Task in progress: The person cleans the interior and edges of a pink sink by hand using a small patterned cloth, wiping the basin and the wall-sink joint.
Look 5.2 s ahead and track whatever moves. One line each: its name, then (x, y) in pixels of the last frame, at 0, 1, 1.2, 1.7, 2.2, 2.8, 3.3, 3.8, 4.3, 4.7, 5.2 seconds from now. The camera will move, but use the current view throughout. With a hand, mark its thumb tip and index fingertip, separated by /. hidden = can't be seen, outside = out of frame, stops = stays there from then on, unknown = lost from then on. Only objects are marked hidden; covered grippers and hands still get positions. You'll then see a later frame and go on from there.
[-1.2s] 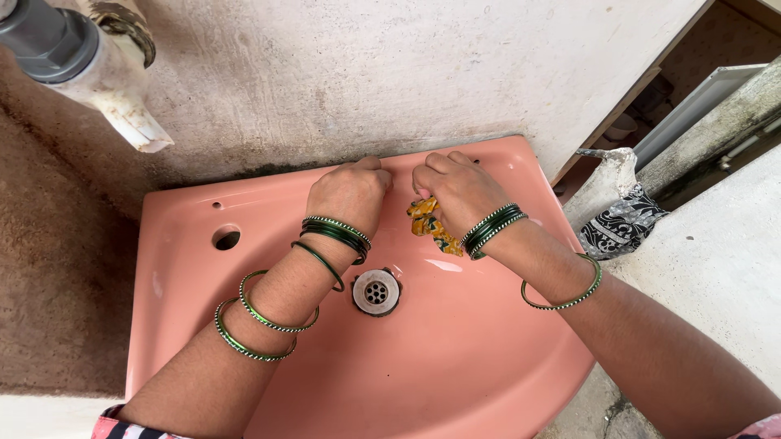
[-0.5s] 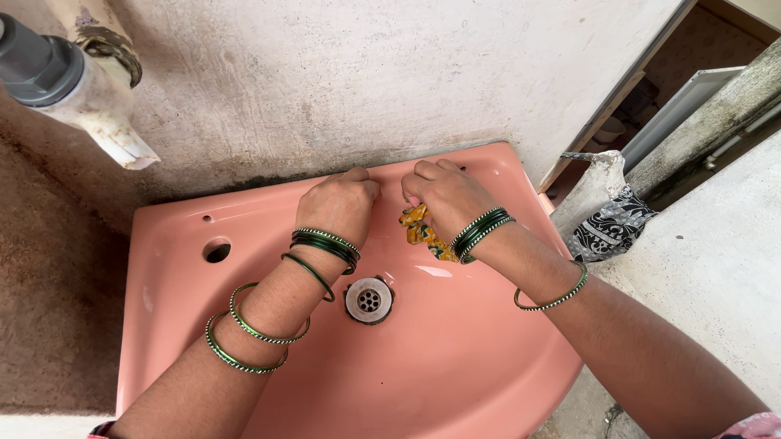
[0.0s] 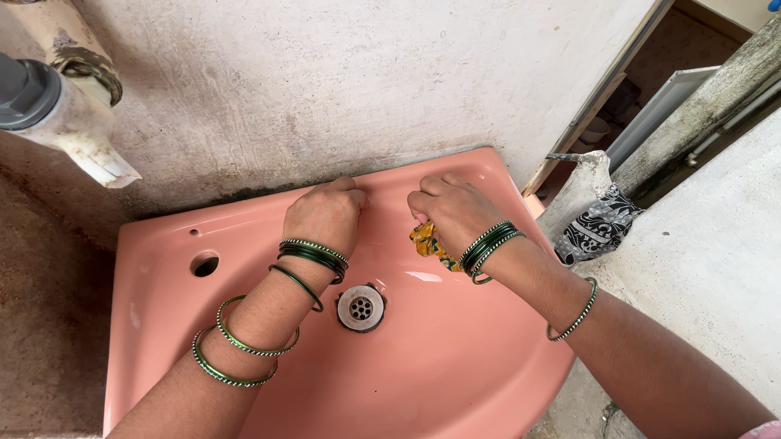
yellow and green patterned cloth: (430, 243) (414, 236) (417, 238) (410, 238) (419, 239) (420, 236) (459, 250) (453, 240) (456, 201) (411, 192) (432, 198)
left hand: (347, 208)/(359, 207) (348, 207)/(359, 207) (348, 210)/(360, 208) (349, 209)/(360, 209) (353, 209)/(363, 208) (361, 206)/(370, 203) (385, 221)/(404, 197) (391, 240)/(403, 194) (392, 246)/(405, 192) (383, 263)/(395, 203) (397, 269)/(403, 203)
right hand: (438, 220)/(426, 215) (427, 222)/(414, 210) (420, 223)/(409, 210) (420, 224)/(411, 209) (428, 218)/(417, 209) (427, 213)/(424, 212) (468, 221)/(462, 218) (456, 233)/(458, 211) (468, 192)/(469, 168) (415, 194)/(409, 181) (447, 185)/(448, 179)

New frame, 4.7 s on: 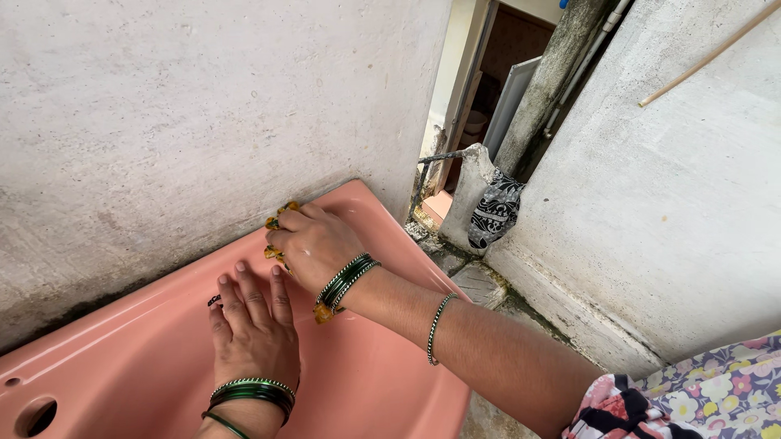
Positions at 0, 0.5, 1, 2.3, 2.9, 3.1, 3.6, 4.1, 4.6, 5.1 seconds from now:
yellow and green patterned cloth: (284, 248) (311, 245) (305, 250) (335, 247) (331, 244) (333, 208) (336, 240) (330, 251) (323, 248) (309, 262)
left hand: (278, 330)/(271, 264) (294, 332)/(277, 262) (290, 345)/(277, 265) (291, 342)/(275, 266) (289, 339)/(279, 266) (289, 340)/(281, 267) (291, 340)/(283, 264) (289, 340)/(277, 265) (313, 293)/(315, 281) (269, 266)/(280, 258)
right hand: (288, 249)/(278, 236) (321, 227)/(321, 220) (308, 236)/(299, 227) (341, 222)/(337, 210) (312, 225)/(309, 212) (340, 182)/(327, 171) (344, 213)/(338, 205) (331, 238)/(330, 218) (330, 194)/(313, 181) (328, 205)/(307, 179)

